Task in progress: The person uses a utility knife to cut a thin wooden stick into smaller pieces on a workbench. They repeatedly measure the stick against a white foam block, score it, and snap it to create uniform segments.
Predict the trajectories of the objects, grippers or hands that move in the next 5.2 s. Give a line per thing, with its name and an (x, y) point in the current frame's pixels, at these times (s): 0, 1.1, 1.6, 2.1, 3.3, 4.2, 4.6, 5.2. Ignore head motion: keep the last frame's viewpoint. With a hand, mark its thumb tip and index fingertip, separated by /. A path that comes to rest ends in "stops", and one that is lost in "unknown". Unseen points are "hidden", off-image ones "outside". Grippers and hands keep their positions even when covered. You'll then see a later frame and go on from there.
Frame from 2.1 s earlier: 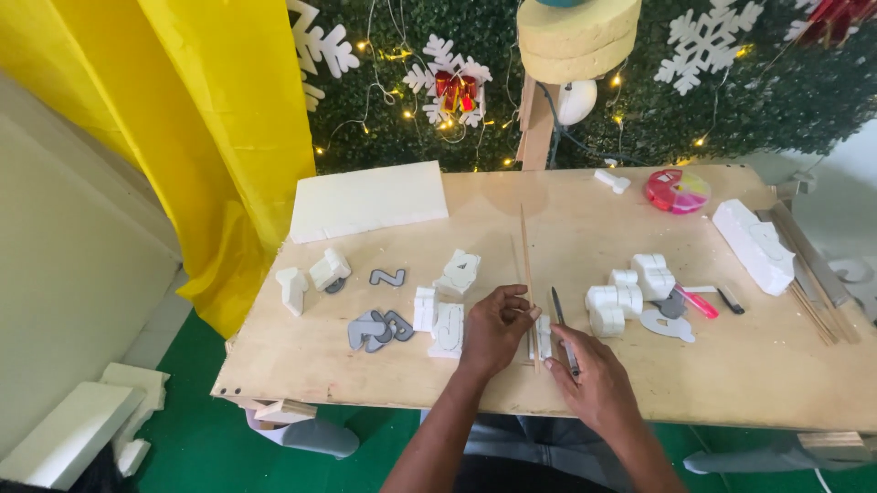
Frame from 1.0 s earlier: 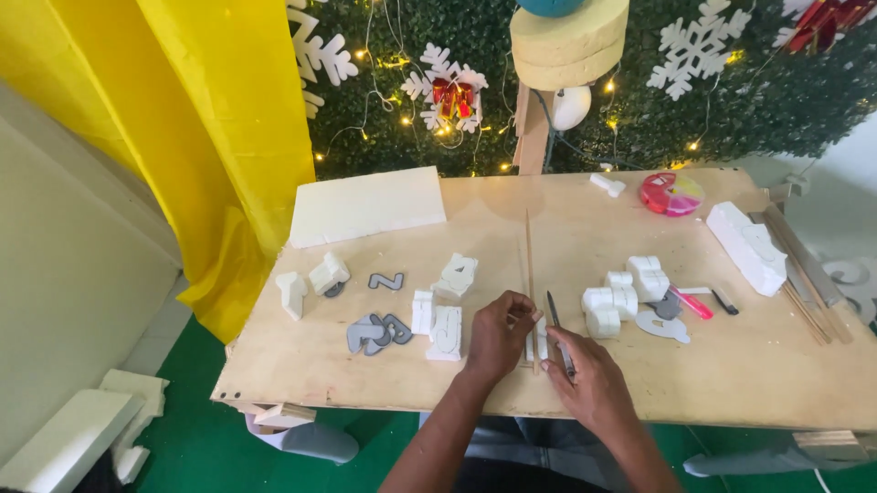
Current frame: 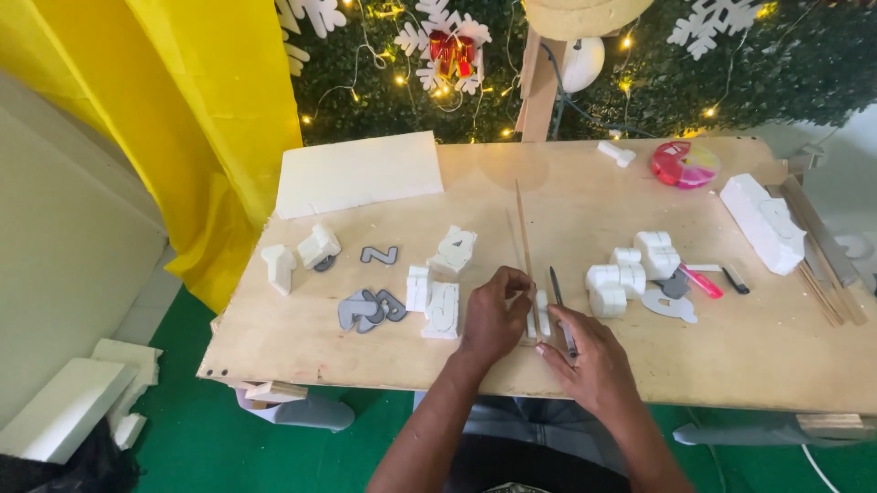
long thin wooden stick: (528, 263) (509, 256) (516, 254) (527, 262) (529, 262) (584, 281) stops
slim utility knife: (563, 312) (558, 315) (561, 314) (559, 315) (569, 318) (582, 320) stops
small white foam block: (539, 316) (539, 316) (539, 316) (539, 316) (539, 316) (539, 316) (532, 317) (539, 299)
left hand: (527, 294)/(527, 284) (513, 279)/(514, 272) (515, 283)/(518, 274) (524, 290)/(528, 280) (550, 304)/(533, 280) (523, 294)/(524, 273) (534, 310)/(528, 275) (538, 294)/(524, 270)
right hand: (542, 350)/(550, 309) (541, 357)/(545, 313) (543, 352)/(547, 313) (540, 350)/(546, 313) (553, 342)/(556, 318) (570, 339)/(574, 323) stops

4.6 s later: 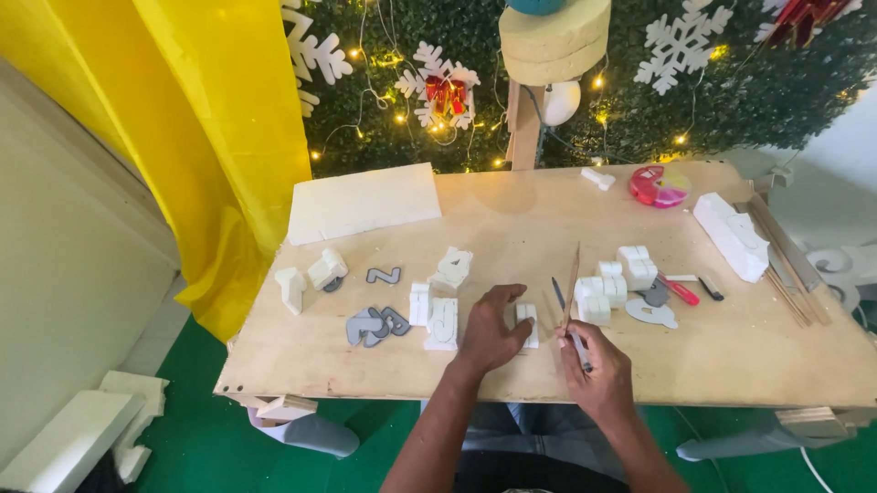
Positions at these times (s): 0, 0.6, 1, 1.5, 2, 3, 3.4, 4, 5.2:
long thin wooden stick: (571, 288) (569, 285) (572, 290) (579, 285) (574, 282) (545, 274) stops
small white foam block: (526, 326) (531, 307) (535, 308) (538, 307) (522, 275) (528, 284) (524, 274) (526, 274) (528, 288)
left hand: (528, 320)/(521, 288) (530, 304)/(517, 283) (540, 309)/(523, 287) (529, 303)/(527, 286) (530, 299)/(516, 272) (537, 307)/(525, 277) (520, 295)/(527, 276) stops

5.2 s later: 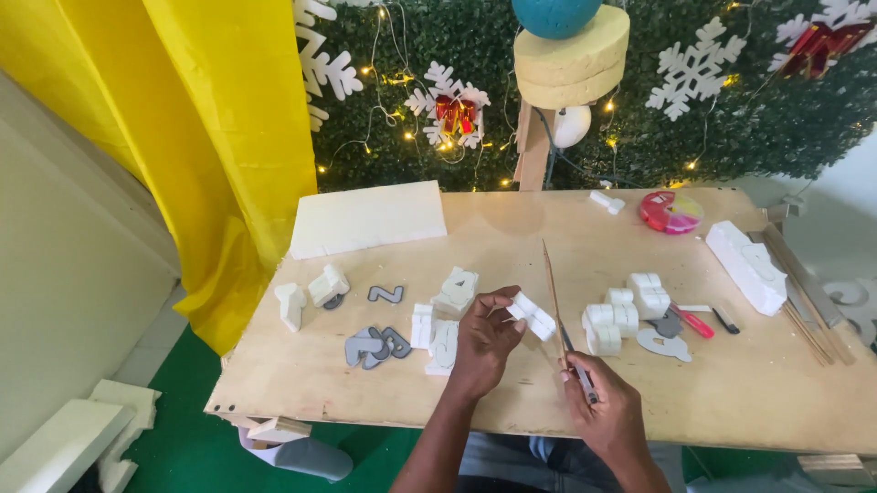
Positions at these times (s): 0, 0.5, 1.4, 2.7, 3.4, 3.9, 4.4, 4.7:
long thin wooden stick: (555, 304) (555, 305) (565, 299) (557, 298) (554, 297) (516, 310) (510, 322) (509, 320)
small white foam block: (532, 316) (528, 309) (537, 338) stops
left hand: (524, 320)/(511, 308) (523, 322)/(510, 299) (529, 335)/(533, 313) (519, 327)/(524, 313) (519, 321)/(523, 309) (534, 333)/(534, 338) (515, 320)/(510, 339) (516, 321)/(511, 341)

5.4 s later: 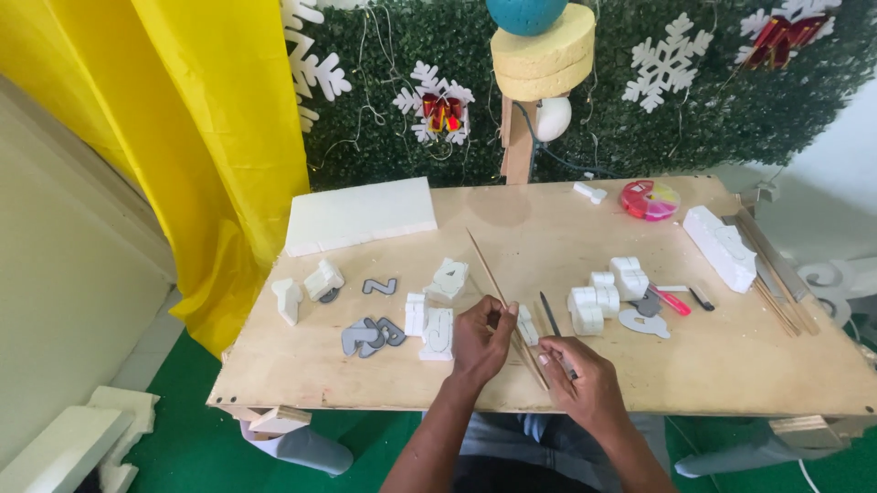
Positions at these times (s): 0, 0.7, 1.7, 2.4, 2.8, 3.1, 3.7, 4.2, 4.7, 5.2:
long thin wooden stick: (507, 308) (498, 302) (494, 307) (501, 313) (505, 312) (504, 314) (505, 314) (534, 300) (530, 304) (526, 305)
left hand: (514, 306)/(506, 326) (511, 306)/(505, 316) (499, 302)/(501, 310) (502, 303)/(498, 307) (511, 306)/(505, 314) (510, 307)/(506, 314) (512, 307)/(506, 314) (517, 306)/(510, 300) stops
right hand: (542, 359)/(541, 345) (547, 357)/(542, 343) (550, 356)/(543, 344) (551, 354)/(543, 344) (549, 356)/(546, 344) (549, 355)/(544, 343) (548, 356)/(544, 343) (563, 349)/(558, 335) (561, 351)/(555, 337) (560, 351)/(552, 338)

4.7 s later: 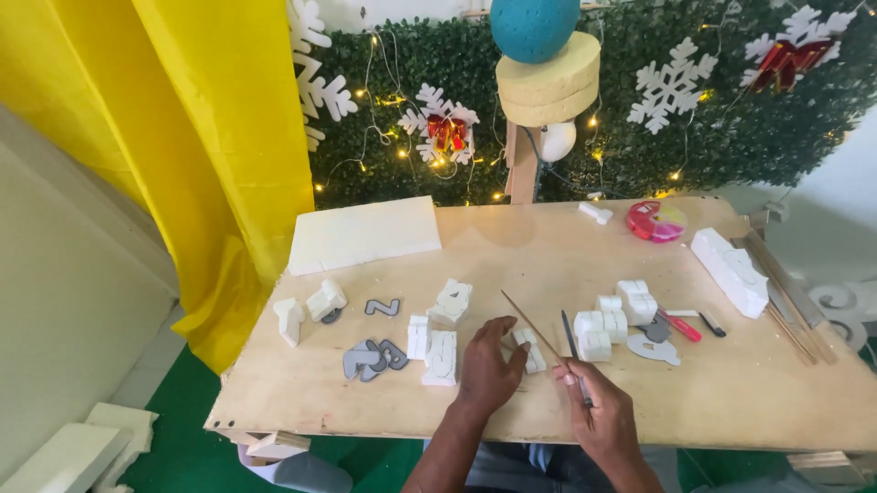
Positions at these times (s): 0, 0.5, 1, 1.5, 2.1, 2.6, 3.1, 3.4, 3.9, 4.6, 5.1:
long thin wooden stick: (534, 330) (530, 331) (527, 334) (525, 336) (523, 335) (523, 336) (543, 324) (547, 324) (556, 331) (545, 331) (540, 336)
small white foam block: (529, 351) (530, 343) (530, 337) (525, 339) (530, 343) (522, 337) (526, 330) (530, 331) (527, 334) (527, 338) (536, 355)

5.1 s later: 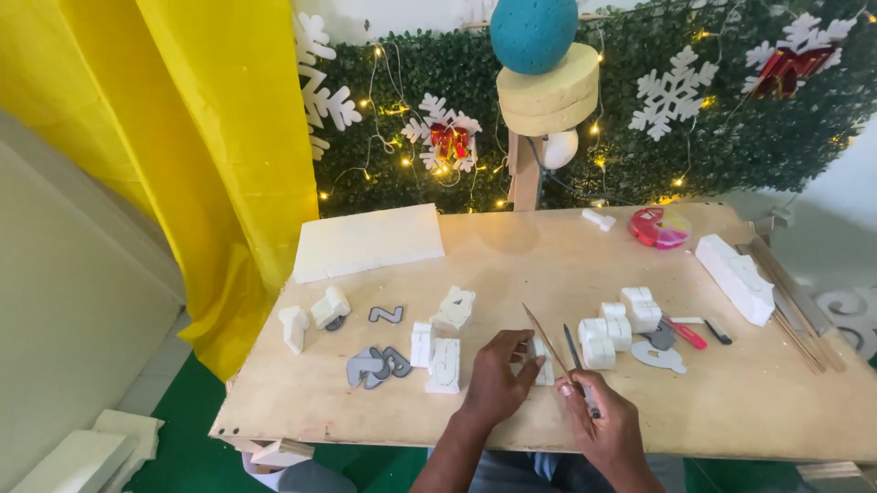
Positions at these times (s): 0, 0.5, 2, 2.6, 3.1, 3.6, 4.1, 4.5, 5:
long thin wooden stick: (545, 344) (545, 342) (565, 337) (582, 349) (581, 344) (540, 318) stops
slim utility knife: (580, 370) (581, 370) (587, 367) (598, 360) (603, 358) (580, 366) stops
small white foam block: (541, 363) (543, 361) (539, 339) (544, 347) (537, 334) (524, 324) (529, 329) (534, 341) (534, 341)
left hand: (542, 359)/(533, 334) (544, 359)/(534, 332) (535, 347)/(516, 332) (536, 353)/(534, 326) (526, 347)/(517, 336) (530, 349)/(519, 330) (532, 350)/(511, 311) (529, 358)/(523, 351) (520, 355)/(514, 331)
right hand: (565, 390)/(564, 382) (566, 389)/(564, 382) (573, 385)/(571, 375) (579, 385)/(576, 362) (583, 383)/(578, 363) (561, 388)/(565, 363) stops

